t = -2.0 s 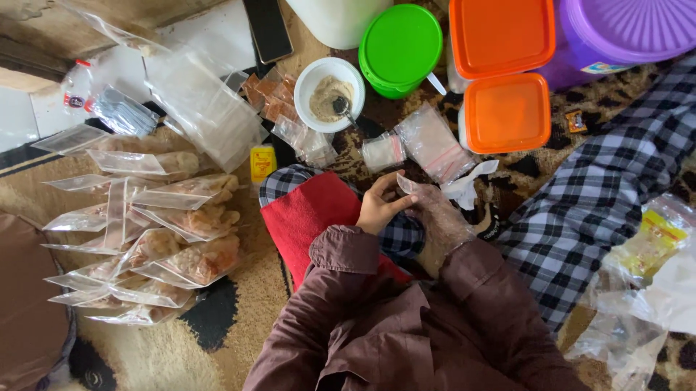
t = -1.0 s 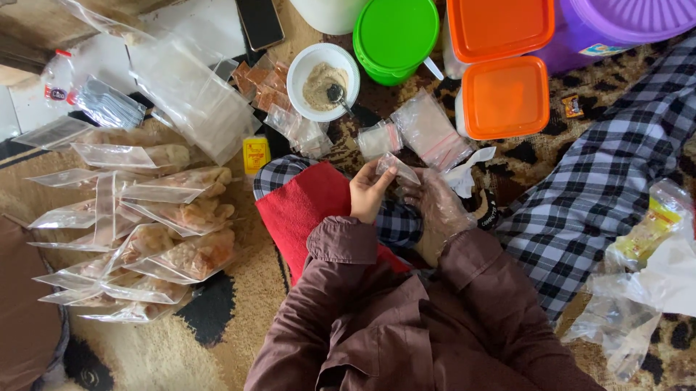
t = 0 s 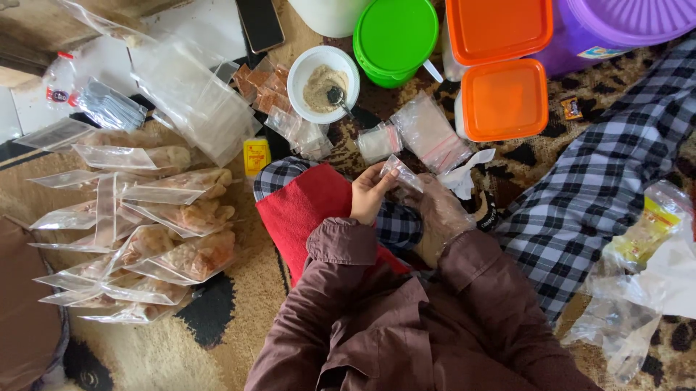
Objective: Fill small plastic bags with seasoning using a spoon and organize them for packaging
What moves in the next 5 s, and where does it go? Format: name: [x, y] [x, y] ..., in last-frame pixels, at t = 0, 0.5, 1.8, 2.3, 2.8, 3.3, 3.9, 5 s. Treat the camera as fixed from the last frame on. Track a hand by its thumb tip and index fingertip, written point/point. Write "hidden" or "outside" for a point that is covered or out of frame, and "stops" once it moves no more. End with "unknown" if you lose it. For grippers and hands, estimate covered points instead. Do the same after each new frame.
small clear zip bag: [401, 173] [406, 173] [395, 170] [401, 171] [406, 173] [399, 171] [398, 172] [295, 114]
left hand: [397, 169]/[391, 161] [398, 172]/[395, 164] [392, 167]/[389, 165] [402, 176]/[390, 163] [405, 177]/[395, 163] [404, 181]/[396, 163] [401, 178]/[394, 166] [309, 119]/[295, 104]
right hand: [421, 180]/[413, 177] [422, 179]/[411, 176] [410, 184]/[415, 179] [411, 181]/[414, 175] [412, 183]/[421, 173] [410, 182]/[416, 173] [410, 197]/[408, 171] [401, 167]/[404, 157]

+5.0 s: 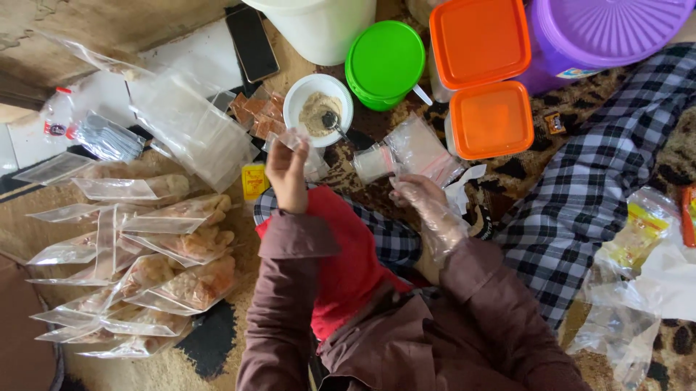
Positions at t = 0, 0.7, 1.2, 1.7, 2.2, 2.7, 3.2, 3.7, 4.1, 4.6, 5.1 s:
small clear zip bag: [294, 139] [275, 131] [273, 127] [268, 124] [272, 126] [270, 126] [273, 126] [280, 127] [280, 128] [280, 125] [281, 121]
metal spoon: [335, 125] [335, 125] [318, 110] [314, 116] [317, 125] [303, 127] [312, 109] [305, 117] [327, 109] [321, 122] [330, 115]
left hand: [307, 144]/[293, 129] [284, 130]/[274, 123] [283, 127]/[272, 119] [280, 124]/[266, 117] [282, 125]/[270, 118] [280, 125]/[267, 119] [283, 125]/[272, 119] [288, 125]/[281, 123] [289, 126]/[281, 121] stops
right hand: [398, 186]/[400, 175] [332, 126]/[338, 124] [315, 112]/[307, 102] [321, 126]/[312, 117] [314, 133]/[311, 125] [308, 128]/[305, 132] [318, 118]/[303, 112] [312, 124]/[307, 127] [331, 120]/[322, 112] [328, 122]/[321, 115] [329, 127]/[328, 122]

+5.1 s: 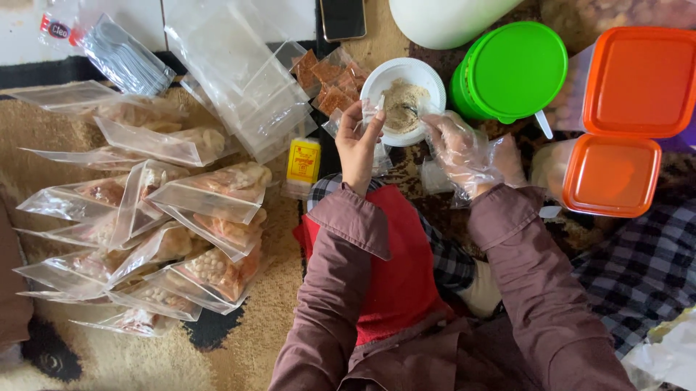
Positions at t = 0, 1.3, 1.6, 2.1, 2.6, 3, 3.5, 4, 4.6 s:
small clear zip bag: [371, 110] [372, 119] [378, 117] [383, 118] [382, 124] [380, 125] [385, 122] [389, 115] [387, 117]
metal spoon: [415, 111] [428, 120] [435, 118] [435, 107] [422, 101] [387, 113] [390, 107] [394, 98] [405, 102]
left hand: [381, 114]/[366, 102] [386, 122]/[367, 102] [390, 122]/[371, 100] [398, 124]/[381, 101] [399, 125]/[386, 104] [394, 122]/[378, 103] [403, 120]/[379, 99] stops
right hand: [424, 132]/[424, 125] [458, 118]/[448, 119] [473, 117]/[460, 117] [476, 94]/[458, 103] [447, 78]/[435, 91] [387, 98]/[392, 98] [394, 105]/[390, 103] [529, 165]/[442, 96] [441, 127]/[429, 112]

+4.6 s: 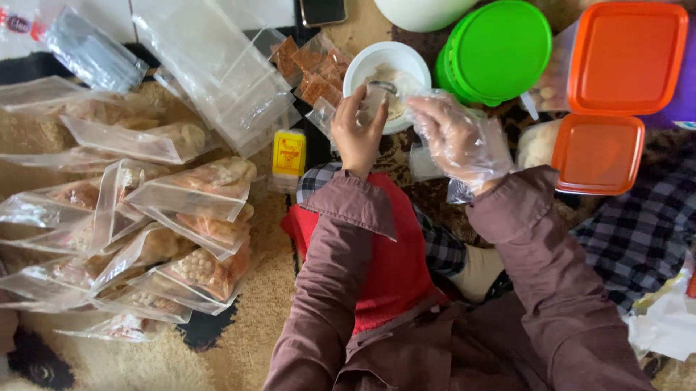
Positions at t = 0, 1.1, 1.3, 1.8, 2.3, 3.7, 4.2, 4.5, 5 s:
small clear zip bag: [371, 104] [362, 124] [428, 178] [478, 207] [461, 192] [494, 186] [506, 195] [481, 202] [485, 216]
metal spoon: [389, 88] [411, 110] stops
left hand: [385, 104]/[365, 86] [378, 128]/[356, 117] [438, 185]/[423, 169] [467, 217]/[458, 197] [449, 206]/[446, 197] [418, 147]/[418, 141] [380, 192]/[368, 151] [360, 294]/[309, 263] [320, 273]/[290, 249]
right hand: [426, 113]/[413, 98] [473, 221]/[489, 199] [462, 231]/[484, 206] [482, 220]/[488, 213] [484, 219]/[485, 209] [504, 197]/[502, 191] [510, 204]/[513, 200] [489, 204]/[490, 206] [493, 218]/[495, 216]

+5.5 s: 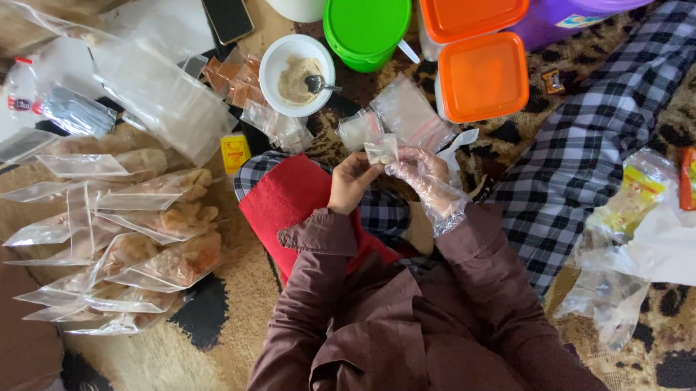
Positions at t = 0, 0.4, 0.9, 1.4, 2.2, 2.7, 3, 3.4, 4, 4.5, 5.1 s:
small clear zip bag: [382, 150] [378, 145] [382, 145] [384, 151] [386, 151] [395, 158] [394, 160] [391, 159] [332, 125] [299, 109] [386, 141]
left hand: [384, 166]/[379, 161] [384, 162]/[381, 162] [380, 162]/[380, 164] [382, 164]/[380, 165] [383, 162]/[383, 164] [381, 163]/[386, 160] [380, 162]/[385, 157] [377, 160]/[383, 155] [321, 134]/[321, 130] [282, 113]/[285, 110] [383, 161]/[378, 154]
right hand: [387, 161]/[394, 150] [395, 163]/[398, 157] [393, 164]/[401, 153] [394, 168]/[400, 156] [396, 164]/[403, 156] [409, 154]/[413, 145] [403, 154]/[410, 150] [396, 155]/[403, 152] [343, 124]/[347, 121] [322, 120]/[326, 97] [397, 150]/[400, 145]

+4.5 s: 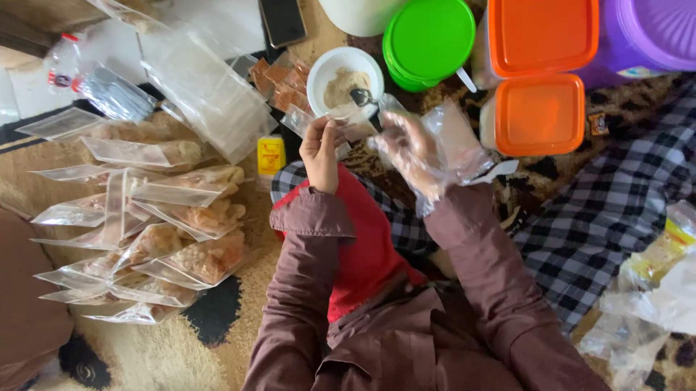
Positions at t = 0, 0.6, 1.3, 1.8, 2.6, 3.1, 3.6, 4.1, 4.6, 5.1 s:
small clear zip bag: [350, 122] [429, 162] [431, 164] [432, 165] [427, 167] [433, 168] [432, 165] [430, 169] stops
left hand: [334, 123]/[337, 121] [420, 181]/[416, 173] [433, 181]/[422, 176] [440, 177]/[428, 181] [429, 181]/[428, 177] [437, 178]/[438, 178] [427, 182]/[424, 179] [425, 186]/[420, 177] [433, 187]/[426, 178] [440, 191]/[432, 182]
right hand: [378, 136]/[385, 115] [442, 174]/[445, 168] [442, 182]/[447, 173] [440, 178]/[445, 174] [439, 181]/[444, 177] [440, 177]/[444, 172] [442, 181]/[447, 170] [442, 181]/[450, 166] [442, 184]/[451, 167] [445, 182]/[455, 166]

